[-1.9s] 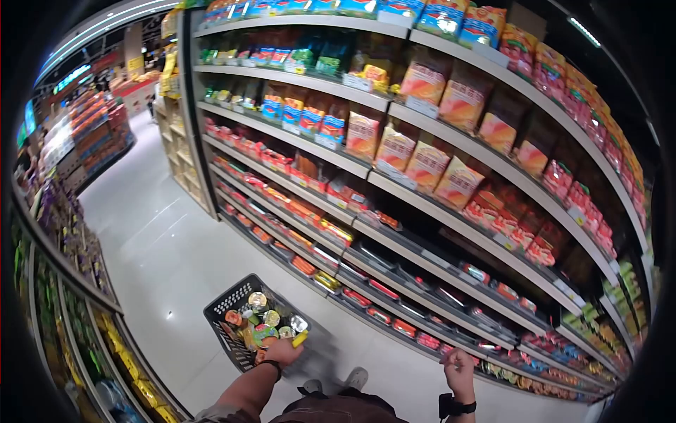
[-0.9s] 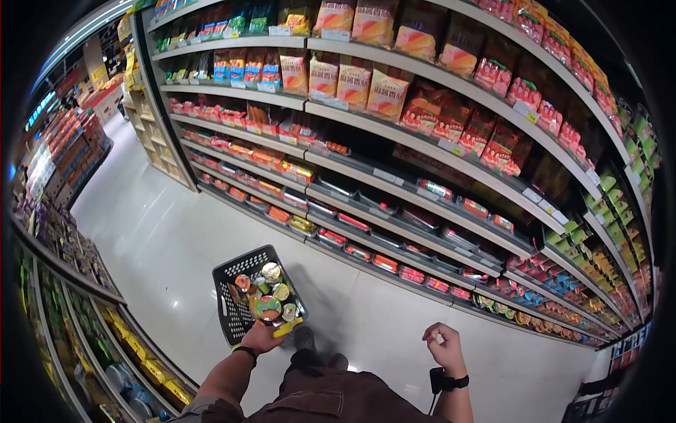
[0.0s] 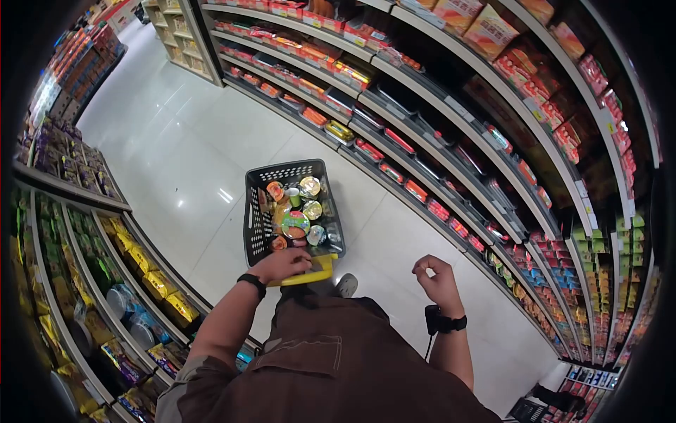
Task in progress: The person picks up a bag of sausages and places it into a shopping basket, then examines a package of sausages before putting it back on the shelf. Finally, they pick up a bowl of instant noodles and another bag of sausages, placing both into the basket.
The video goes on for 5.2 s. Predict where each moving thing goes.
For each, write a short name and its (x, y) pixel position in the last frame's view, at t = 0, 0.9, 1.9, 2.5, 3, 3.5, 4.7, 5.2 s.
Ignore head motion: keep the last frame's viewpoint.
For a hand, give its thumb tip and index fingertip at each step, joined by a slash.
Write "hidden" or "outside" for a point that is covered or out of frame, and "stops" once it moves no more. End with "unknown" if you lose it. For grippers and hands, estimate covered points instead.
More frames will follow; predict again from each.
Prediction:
black shopping basket with yellow handle: (293, 218) (289, 212) (290, 208) stops
left hand: (308, 265)/(308, 261) (244, 236)/(244, 237) (284, 216)/(282, 219) (285, 236)/(280, 231) (289, 220)/(285, 221) (295, 224)/(291, 223) (298, 231)/(292, 217) (301, 230)/(298, 218)
right hand: (418, 271)/(419, 272) (350, 246)/(352, 245) (333, 213)/(337, 203) stops

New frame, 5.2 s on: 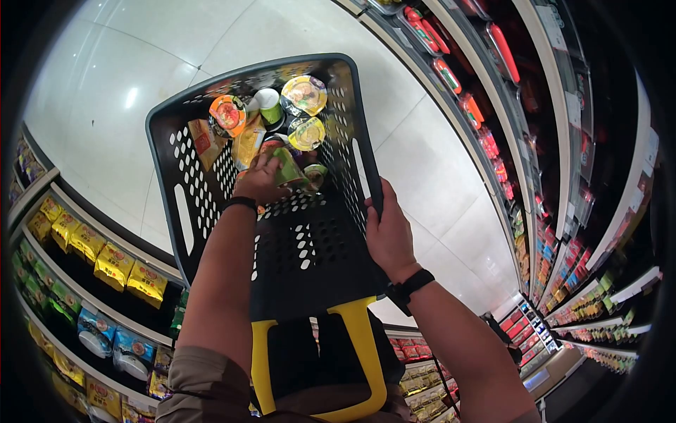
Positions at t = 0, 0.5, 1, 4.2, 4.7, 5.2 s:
left hand: (290, 197)/(282, 163) (283, 199)/(271, 159) (243, 173)/(246, 155) unknown

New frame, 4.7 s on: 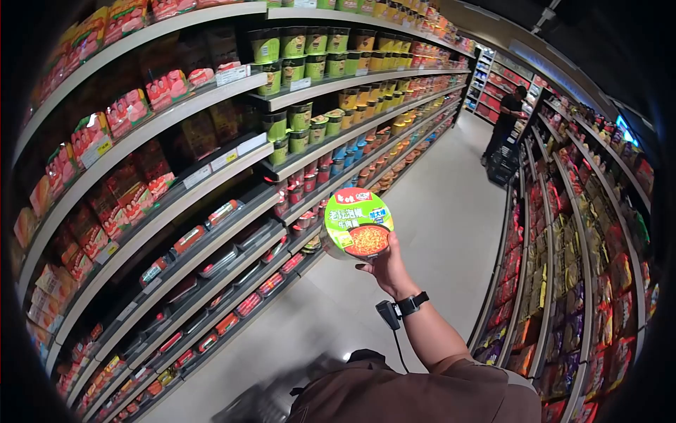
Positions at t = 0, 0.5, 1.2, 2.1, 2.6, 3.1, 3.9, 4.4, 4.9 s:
black shopping basket with yellow handle: hidden hidden outside (290, 418) (295, 402) (301, 385) (300, 381) (301, 350) (293, 344)
green instant noodle bowl: hidden hidden (330, 193) (341, 194) (328, 200) (314, 207) (352, 203) (351, 210) (327, 244)

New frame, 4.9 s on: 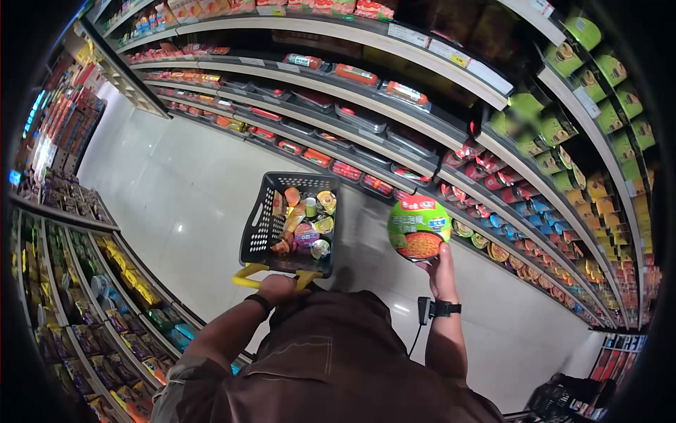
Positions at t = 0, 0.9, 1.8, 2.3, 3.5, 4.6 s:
black shopping basket with yellow handle: (293, 225) (285, 219) (291, 218) (290, 217) (286, 212) (285, 209)
green instant noodle bowl: (419, 227) (300, 226) (286, 221) (294, 224) stops
left hand: (308, 293)/(288, 292) (245, 226)/(234, 217) (251, 228)/(247, 221) stops
right hand: (445, 243)/(432, 236) (321, 233)/(332, 228) (291, 224)/(305, 224) (301, 226)/(311, 229) (300, 218)/(306, 217) (274, 206)/(277, 208)

